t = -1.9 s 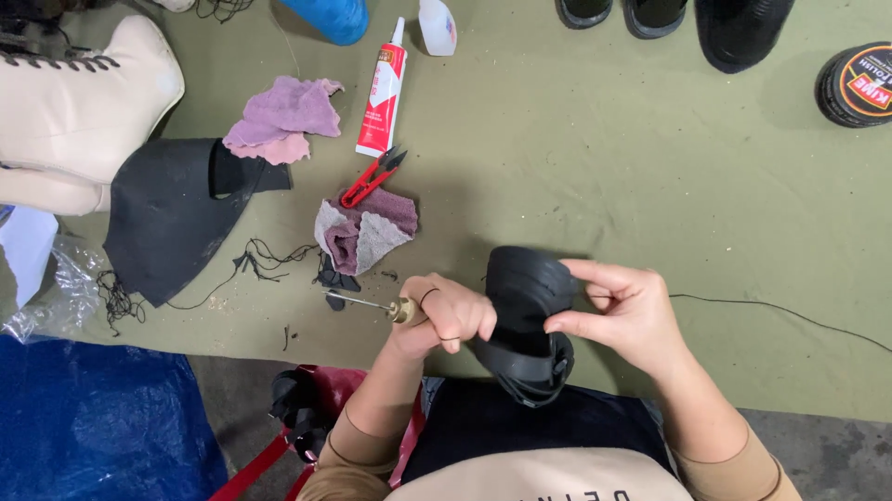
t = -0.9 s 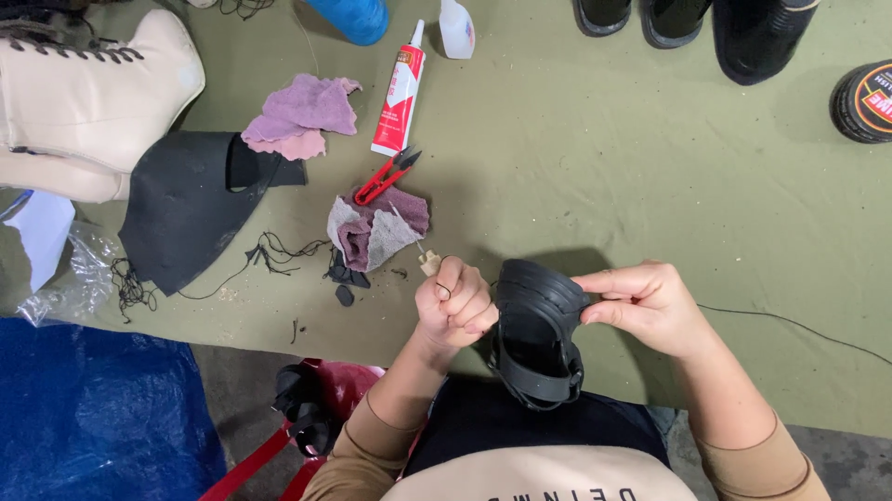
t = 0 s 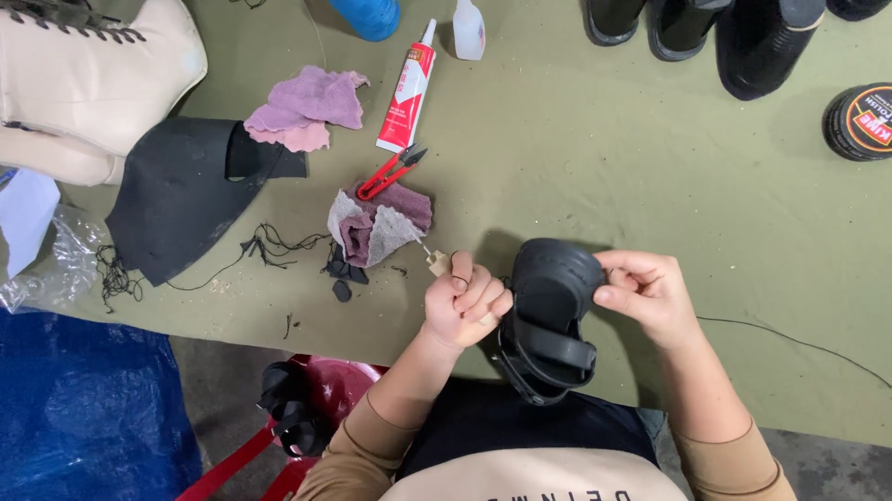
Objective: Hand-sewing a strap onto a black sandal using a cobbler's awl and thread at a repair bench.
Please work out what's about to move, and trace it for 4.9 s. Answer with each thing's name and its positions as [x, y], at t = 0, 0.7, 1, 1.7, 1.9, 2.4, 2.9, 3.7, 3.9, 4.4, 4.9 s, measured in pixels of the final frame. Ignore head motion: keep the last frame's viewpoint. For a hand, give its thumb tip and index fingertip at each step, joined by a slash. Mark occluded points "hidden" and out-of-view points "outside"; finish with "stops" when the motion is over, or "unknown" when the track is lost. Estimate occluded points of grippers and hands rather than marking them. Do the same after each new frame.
black strap sandal: [548, 320] [558, 311] [556, 302] [553, 295] [553, 295] [544, 291] [563, 300] [545, 314] [543, 318] [569, 344] [579, 345]
wooden-handled awl: [438, 262] [379, 279] [284, 274] [259, 266] [305, 257] [459, 292] [516, 215] [493, 235] [493, 239] [537, 271] [558, 270]
long black sewing thread: [705, 319] [702, 318] [703, 317] [691, 241] [690, 254] [690, 254] [690, 254] [690, 254] [690, 254] [647, 298] [640, 288]
left hand: [466, 282]/[453, 290] [423, 289]/[416, 248] [311, 267]/[291, 220] [301, 246]/[295, 218] [345, 238]/[341, 214] [493, 297]/[492, 275] [553, 233]/[581, 188] [536, 259]/[567, 208] [536, 266]/[567, 214] [581, 286]/[608, 244] [599, 288]/[623, 239]
right hand: [590, 297]/[585, 271] [574, 288]/[587, 252] [575, 274]/[586, 234] [834, 262]/[825, 228] [864, 264]/[852, 267] [507, 334]/[516, 267] [519, 406]/[474, 387] [506, 416]/[445, 420] [550, 442]/[505, 435] [630, 318]/[625, 307] [628, 310]/[631, 311]

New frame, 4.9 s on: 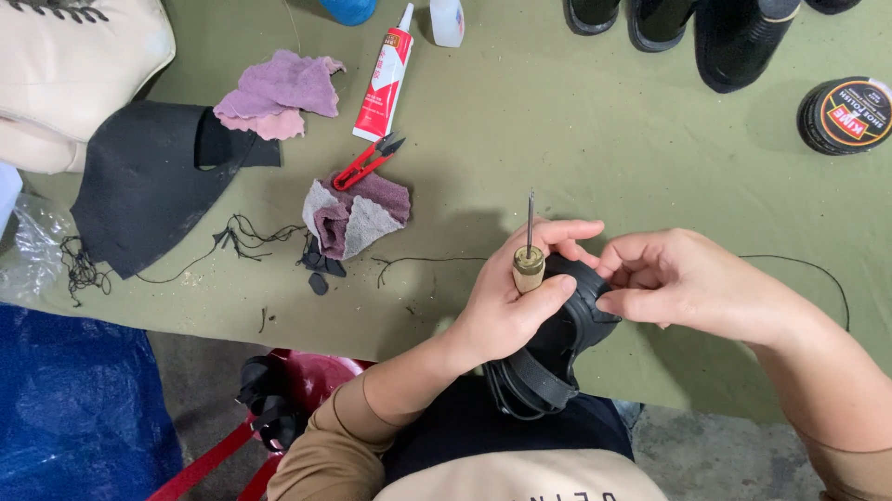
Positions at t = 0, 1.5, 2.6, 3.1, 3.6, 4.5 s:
wooden-handled awl: [528, 263] [533, 259] [541, 268] [504, 255] [494, 287] [509, 299]
long black sewing thread: [613, 281] [609, 275] [608, 273] [687, 274] stops
left hand: [569, 281]/[593, 232] [570, 275]/[594, 223] [577, 280]/[600, 241] [550, 267]/[556, 214] [466, 309]/[506, 278] [484, 314]/[530, 293]
right hand: [600, 304]/[603, 304] [591, 299]/[593, 298] [604, 300]/[606, 299] [556, 320]/[550, 257] [545, 330]/[547, 254] [543, 333]/[542, 260]

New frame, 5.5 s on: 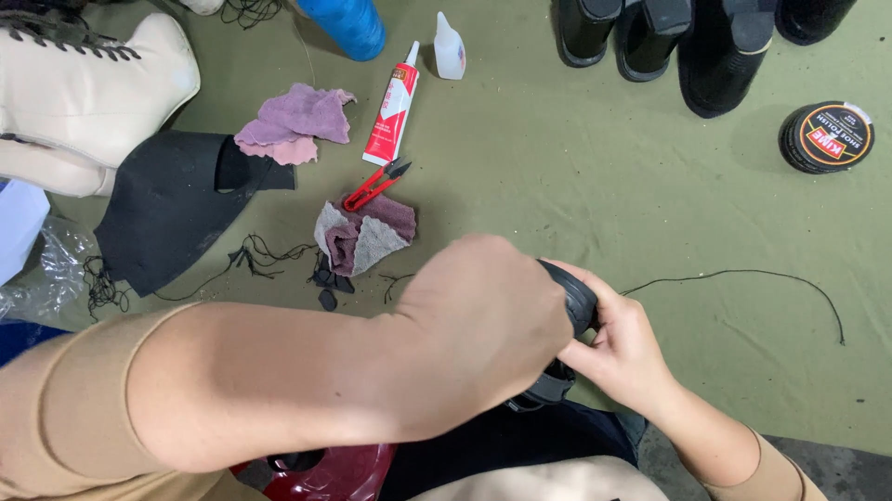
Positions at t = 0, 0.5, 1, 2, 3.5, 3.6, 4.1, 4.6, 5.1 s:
black strap sandal: [569, 327] [551, 307] [548, 304] [540, 291] [546, 299] [547, 296] [549, 283] stops
wooden-handled awl: [504, 264] [501, 247] [513, 229] [531, 221] [527, 258] [529, 256] [540, 245] stops
left hand: [499, 330]/[498, 347] [520, 268]/[517, 214] [536, 245]/[529, 202] [533, 233]/[548, 216] [518, 274]/[530, 239] [524, 270]/[534, 239] [528, 251]/[547, 229] stops
right hand: [548, 334]/[543, 267] [567, 269]/[578, 246] [613, 232]/[622, 194] [529, 320]/[547, 269] [537, 309]/[542, 286] [539, 308]/[543, 286] [543, 303]/[544, 285] stops

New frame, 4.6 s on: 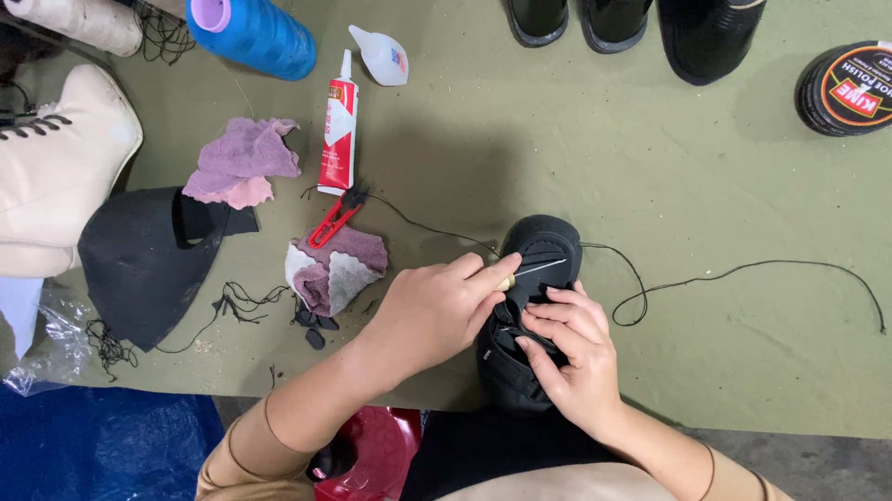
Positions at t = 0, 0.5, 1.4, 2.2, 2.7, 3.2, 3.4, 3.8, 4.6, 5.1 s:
black strap sandal: [527, 315] [527, 317] [529, 318] [528, 319] [527, 318] [527, 316] [531, 307] [536, 297] [535, 280] [540, 276]
wooden-handled awl: [506, 281] [510, 283] [522, 279] [517, 282] [517, 281] [512, 281] [521, 274] [532, 268] [516, 260] [528, 254]
left hand: [493, 293]/[513, 259] [496, 293]/[517, 264] [479, 293]/[520, 278] [468, 297]/[507, 276] [468, 299]/[511, 274] [501, 297]/[506, 258] [510, 290]/[509, 258] [492, 277]/[521, 251] [519, 270]/[511, 267] [527, 267]/[513, 258]
right hand: [521, 338]/[522, 319] [522, 338]/[524, 320] [522, 339]/[524, 320] [522, 340]/[524, 322] [521, 339]/[523, 322] [521, 338]/[525, 325] [522, 336]/[526, 324] [531, 328]/[532, 331] [525, 318]/[526, 333] [528, 314]/[527, 331]

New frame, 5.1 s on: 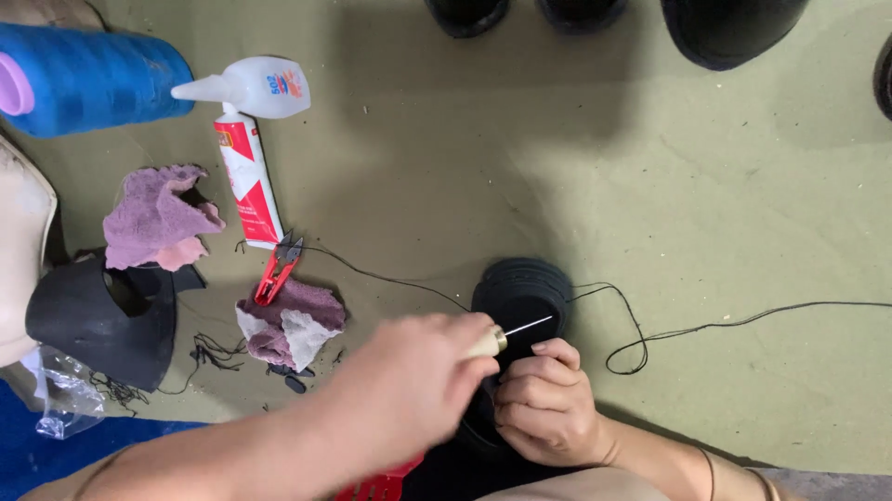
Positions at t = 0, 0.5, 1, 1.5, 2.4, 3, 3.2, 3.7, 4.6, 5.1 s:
black strap sandal: [513, 345] [516, 343] [517, 340] [509, 352] [523, 352] [525, 342] [528, 341] [527, 341] [552, 355] [555, 349]
wooden-handled awl: [488, 342] [490, 344] [498, 338] [478, 333] [463, 341] [486, 336] [486, 348] [498, 342] [479, 329] [478, 337]
left hand: [487, 362]/[470, 350] [493, 362]/[477, 352] [497, 358]/[478, 345] [486, 357]/[484, 333] [463, 362]/[429, 354] [485, 350]/[452, 348] [485, 369]/[453, 365] [497, 363]/[464, 357] [490, 343]/[442, 345] [476, 355]/[469, 349]
right hand: [498, 404]/[500, 419] [501, 402]/[504, 418] [500, 400]/[505, 415] [498, 407]/[508, 420] [523, 400]/[520, 422] [532, 391]/[529, 419] [532, 391]/[530, 419] [530, 392]/[529, 419] [568, 416]/[550, 418] [547, 333]/[543, 283]

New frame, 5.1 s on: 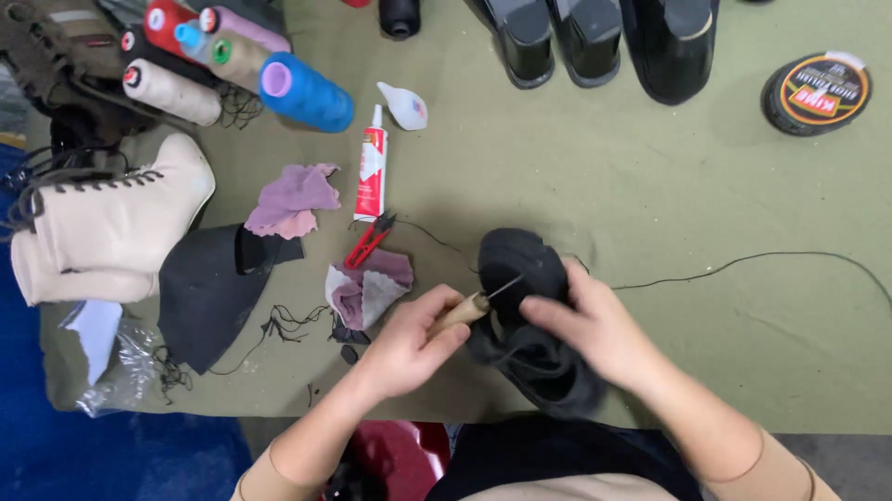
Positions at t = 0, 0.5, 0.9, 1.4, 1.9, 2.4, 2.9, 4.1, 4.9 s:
black strap sandal: [535, 323] [487, 329] [486, 333] [489, 322] [481, 353] [490, 416] [489, 406] [489, 394] [494, 391]
wooden-handled awl: [467, 310] [438, 320] [463, 325] [472, 320] [459, 310] [435, 364] [441, 351] [440, 333] [442, 324]
long black sewing thread: [624, 287] [624, 287] [624, 287] [624, 287] [624, 287] [624, 287] [642, 311] [808, 224] hidden
left hand: [464, 324]/[461, 323] [445, 304]/[444, 326] [458, 345]/[441, 348] [471, 336]/[449, 342] [455, 329]/[439, 327] [425, 371]/[432, 367] [427, 357]/[434, 344] [426, 341]/[431, 334] [429, 331]/[436, 331]
right hand: [524, 303]/[526, 269] [488, 365]/[484, 310] [491, 389]/[474, 366] [490, 384]/[477, 371] [491, 377]/[479, 373] [519, 278]/[495, 237] [622, 339]/[619, 357] outside unknown

